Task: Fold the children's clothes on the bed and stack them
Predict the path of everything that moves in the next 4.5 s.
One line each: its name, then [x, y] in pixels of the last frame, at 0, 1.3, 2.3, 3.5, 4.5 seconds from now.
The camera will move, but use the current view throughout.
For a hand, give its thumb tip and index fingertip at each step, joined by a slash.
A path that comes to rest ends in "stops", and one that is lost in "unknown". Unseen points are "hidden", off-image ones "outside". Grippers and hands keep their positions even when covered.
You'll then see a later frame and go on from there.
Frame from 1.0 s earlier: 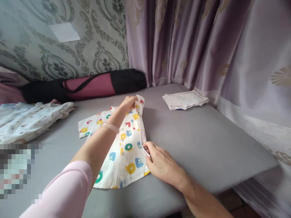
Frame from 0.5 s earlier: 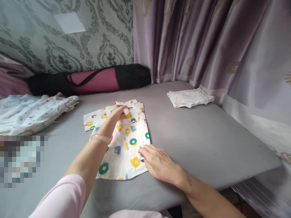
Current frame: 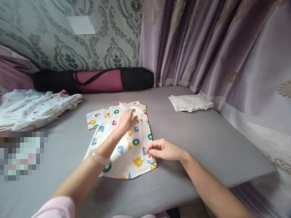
white child's shirt with colorful letters: [124, 139] [116, 136] [116, 136] [116, 136] [120, 136]
left hand: [136, 118]/[136, 114] [150, 165]/[153, 151] [150, 168]/[153, 151] [145, 157]/[144, 159] [91, 145]/[90, 147]
right hand: [150, 150]/[145, 153] [132, 106]/[137, 102] [120, 109]/[123, 103] [139, 124]/[141, 115] [141, 148]/[143, 137]

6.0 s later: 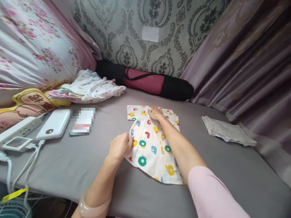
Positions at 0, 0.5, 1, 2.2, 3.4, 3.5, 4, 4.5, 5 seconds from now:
white child's shirt with colorful letters: [152, 140] [154, 139] [156, 141] [163, 143] [163, 144] [163, 144] [164, 142] stops
left hand: [132, 137]/[129, 143] [133, 138]/[131, 142] [136, 139]/[134, 144] [153, 152]/[156, 143] [158, 156]/[157, 143] [158, 157]/[157, 143] [161, 156]/[159, 146] [158, 159]/[158, 147] [157, 157]/[158, 148]
right hand: [149, 109]/[151, 107] [125, 111]/[130, 108] unknown

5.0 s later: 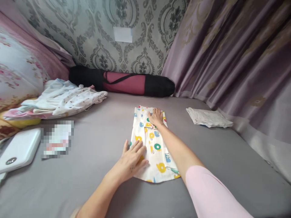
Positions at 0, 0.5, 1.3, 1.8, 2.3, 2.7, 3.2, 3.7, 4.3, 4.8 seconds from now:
left hand: [147, 159]/[147, 149] [124, 136]/[126, 136] [121, 134]/[122, 135] [142, 150]/[141, 141] [147, 158]/[144, 143] [147, 158]/[145, 143] [148, 158]/[145, 143] [147, 158]/[144, 143] [138, 175]/[140, 157] [131, 176]/[136, 170]
right hand: [150, 112]/[155, 109] [139, 120]/[141, 114] [122, 156]/[125, 139] [159, 152]/[159, 138] [158, 144]/[157, 144] [149, 122]/[147, 120] [143, 119]/[144, 114] [148, 116]/[151, 110] [179, 168]/[175, 160] [178, 176]/[169, 169]

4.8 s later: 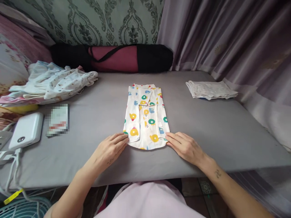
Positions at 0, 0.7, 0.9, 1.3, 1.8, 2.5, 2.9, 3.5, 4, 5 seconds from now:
white child's shirt with colorful letters: [146, 116] [147, 116] [148, 118] [146, 112] [146, 109] stops
left hand: [126, 145]/[131, 141] [124, 138]/[136, 133] [122, 143]/[136, 137] [127, 126]/[128, 125] [126, 113]/[122, 105] [139, 123]/[140, 115] [137, 123]/[138, 114] [122, 116]/[124, 110] [119, 113]/[123, 108] [142, 116]/[139, 107]
right hand: [170, 144]/[163, 138] [174, 137]/[163, 135] [177, 141]/[165, 139] [172, 124]/[165, 122] [169, 112]/[167, 110] [151, 121]/[145, 113] [141, 114]/[140, 105] [130, 116]/[133, 106] [121, 115]/[123, 106] [145, 115]/[142, 106]

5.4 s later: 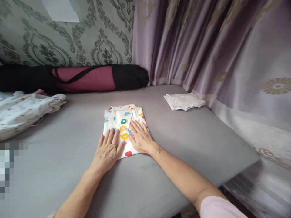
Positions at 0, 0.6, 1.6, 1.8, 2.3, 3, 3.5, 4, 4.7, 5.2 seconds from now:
white child's shirt with colorful letters: [126, 129] [126, 129] [125, 130] [124, 128] [125, 127] [126, 140] [126, 136] stops
left hand: [123, 143]/[118, 131] [123, 141]/[120, 128] [128, 152]/[126, 154] [125, 147]/[125, 149] [101, 152]/[116, 140] [105, 145]/[107, 145] [109, 137]/[109, 130] [104, 137]/[102, 130] [122, 133]/[122, 124] [124, 133]/[117, 125]
right hand: [129, 136]/[129, 124] [129, 134]/[130, 121] [130, 150]/[127, 140] [137, 149]/[128, 138] [148, 138]/[134, 134] [144, 130]/[144, 131] [145, 129]/[142, 120] [147, 127]/[142, 125] [126, 134]/[124, 125] [128, 133]/[128, 123]

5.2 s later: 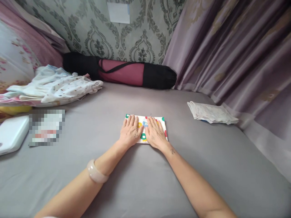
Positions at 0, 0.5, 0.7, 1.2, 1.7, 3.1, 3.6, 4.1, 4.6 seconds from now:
left hand: [142, 126]/[137, 118] [141, 127]/[132, 117] [139, 128]/[132, 118] [134, 127]/[131, 118] [132, 127]/[131, 119] [122, 124]/[128, 124] [120, 123]/[125, 121] [119, 122]/[124, 118] [134, 128]/[136, 121]
right hand: [147, 128]/[148, 118] [151, 126]/[155, 118] [153, 126]/[158, 119] [161, 124]/[164, 116] [154, 127]/[156, 119] [138, 125]/[141, 118] [130, 124]/[134, 116] [121, 125]/[125, 116] [138, 126]/[141, 118]

